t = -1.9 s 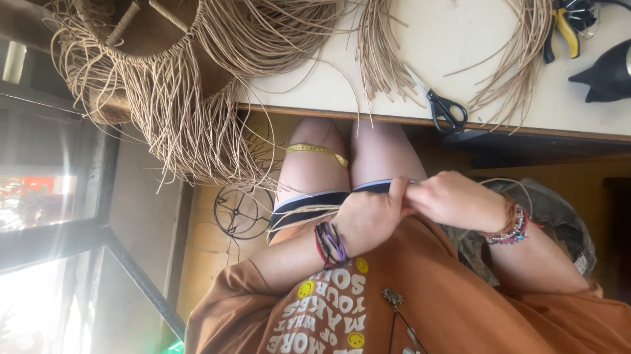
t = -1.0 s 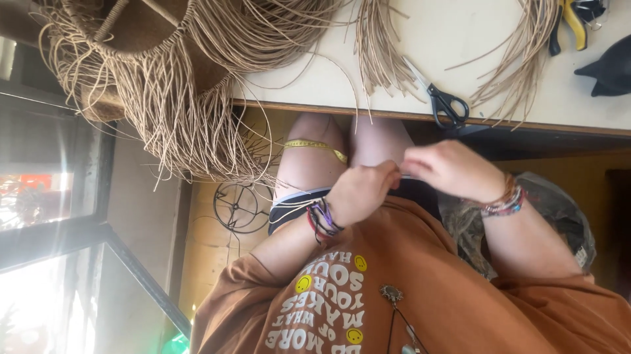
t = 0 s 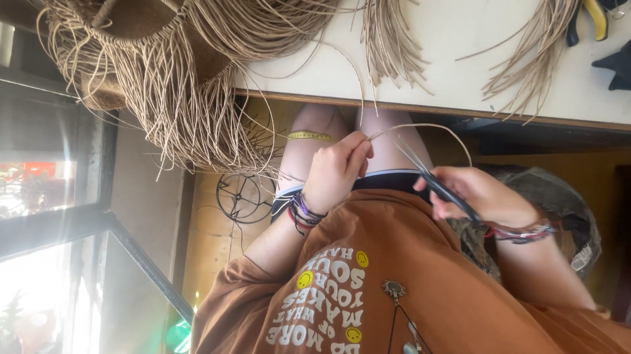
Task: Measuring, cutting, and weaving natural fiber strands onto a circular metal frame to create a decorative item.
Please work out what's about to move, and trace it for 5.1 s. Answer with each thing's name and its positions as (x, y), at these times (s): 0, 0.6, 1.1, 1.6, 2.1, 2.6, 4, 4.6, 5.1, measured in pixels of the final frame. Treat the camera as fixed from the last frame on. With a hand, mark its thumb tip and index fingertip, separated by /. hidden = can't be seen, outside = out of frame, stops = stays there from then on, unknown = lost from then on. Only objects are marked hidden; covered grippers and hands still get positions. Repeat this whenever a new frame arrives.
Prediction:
black-handled scissors: (432, 181) (414, 165) (416, 168) (430, 142) (439, 69) (443, 74) stops
small bunch of tan fiber strands: (340, 159) (358, 170) (367, 172) (353, 160) (362, 179) (371, 140) (378, 188) (360, 180) (332, 194)
left hand: (364, 144)/(366, 161) (389, 161)/(396, 177) (390, 168)/(396, 186) (373, 156)/(379, 176) (383, 178)/(386, 196) (370, 132)/(391, 139) (377, 179)/(362, 121) (269, 191)/(281, 194) (401, 193)/(390, 192)
right hand: (434, 214)/(415, 190) (409, 191)/(408, 179) (424, 198)/(413, 188) (421, 169)/(420, 150) (448, 91)/(453, 69) (406, 166)/(395, 163) (415, 187)/(398, 176) (495, 180)/(491, 186) (408, 193)/(425, 193)

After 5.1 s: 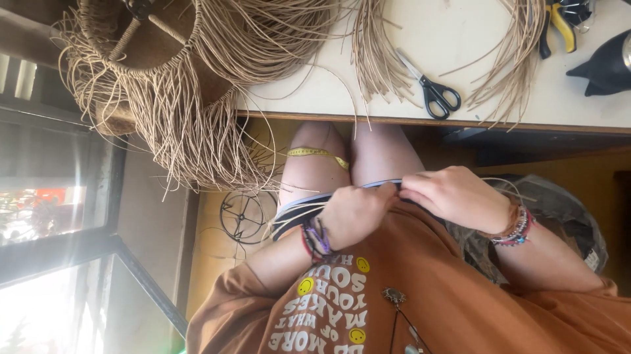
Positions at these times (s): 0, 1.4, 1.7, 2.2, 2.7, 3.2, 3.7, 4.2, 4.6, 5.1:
black-handled scissors: (428, 86) (430, 85) (464, 97) (411, 179) (407, 184) (436, 77) (424, 78) stops
small bunch of tan fiber strands: (330, 202) (348, 169) (342, 164) (348, 178) (368, 187) (362, 181) (355, 175) (364, 138) (373, 145) (338, 145)
left hand: (396, 197)/(385, 197) (366, 162)/(364, 175) (355, 156)/(356, 172) (375, 170)/(378, 180) (386, 187)/(386, 208) (380, 178)/(384, 196) (373, 173)/(381, 190) (365, 134)/(384, 138) (375, 140)/(390, 144) (281, 112)/(301, 117)
right hand: (403, 197)/(419, 196) (439, 111)/(448, 91) (454, 129)/(456, 107) (410, 216)/(401, 192) (410, 213)/(404, 209) (438, 99)/(449, 83) (432, 105)/(422, 100) (388, 162)/(384, 165) (381, 161)/(375, 162) (383, 167)/(378, 186)

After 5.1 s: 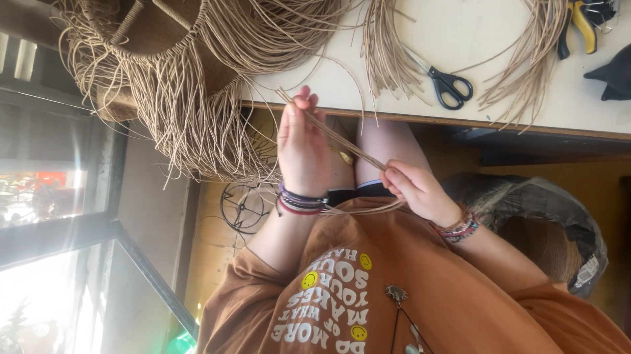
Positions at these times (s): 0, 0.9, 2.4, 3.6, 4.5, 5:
black-handled scissors: (437, 77) (437, 77) (437, 77) (444, 81) (413, 175) (413, 176)
small bunch of tan fiber strands: (345, 144) (367, 184) (352, 175) (340, 169) (358, 180) (368, 181)
left hand: (289, 107)/(308, 113) (332, 191)/(357, 182) (315, 188)/(318, 180) (365, 160)/(361, 168) (389, 169)/(394, 179) (389, 176)/(388, 200)
right hand: (389, 167)/(384, 187) (444, 193)/(460, 201) (454, 172)/(460, 178) (450, 92)/(459, 76) (406, 207)/(404, 187) (411, 203)/(407, 196)

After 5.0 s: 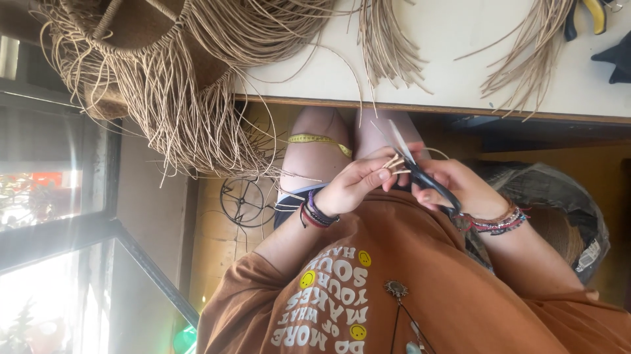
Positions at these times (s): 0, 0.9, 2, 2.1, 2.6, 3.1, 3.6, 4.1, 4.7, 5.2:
black-handled scissors: (414, 170) (433, 62) stops
small bunch of tan fiber strands: (367, 176) (357, 140) (365, 138) (366, 151) (366, 175) (380, 184) (362, 160) (369, 174) (377, 171) (373, 157)
left hand: (389, 171)/(388, 195) (368, 135)/(378, 158) (345, 99)/(364, 107) (329, 97)/(348, 104) (257, 133)/(214, 108) (377, 192)/(377, 188) (292, 169)/(295, 164) (387, 180)/(385, 172) (412, 185)/(410, 138) (385, 157)/(388, 168)
right hand: (412, 197)/(408, 189) (434, 133)/(426, 156) (382, 161)/(373, 183) (384, 162)/(378, 180) (441, 178)/(425, 170) (429, 181)/(411, 174) (474, 173)/(483, 176) (416, 171)/(402, 166) (407, 175)/(407, 170) (444, 83)/(455, 63)

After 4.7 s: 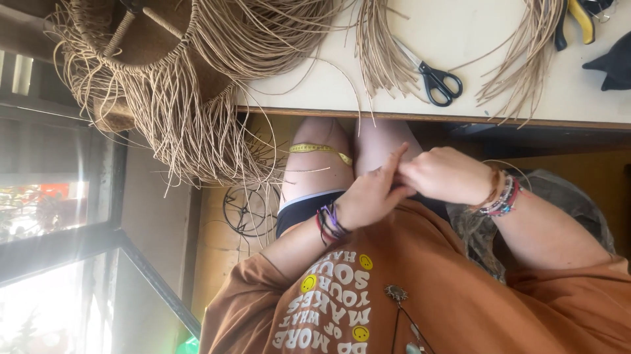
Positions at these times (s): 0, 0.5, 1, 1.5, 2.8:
black-handled scissors: (428, 72) (428, 71) (472, 117) (414, 174) (437, 68)
small bunch of tan fiber strands: (375, 179) (369, 165) (356, 157) (363, 169) (372, 180)
left hand: (409, 192)/(406, 146) (381, 165)/(385, 175) (361, 156)/(373, 162) (377, 166)/(384, 173) (379, 182)/(375, 202)
right hand: (404, 182)/(404, 178) (438, 93)/(448, 73) (457, 156)/(450, 130) (406, 203)/(403, 181) (449, 81)/(451, 70)

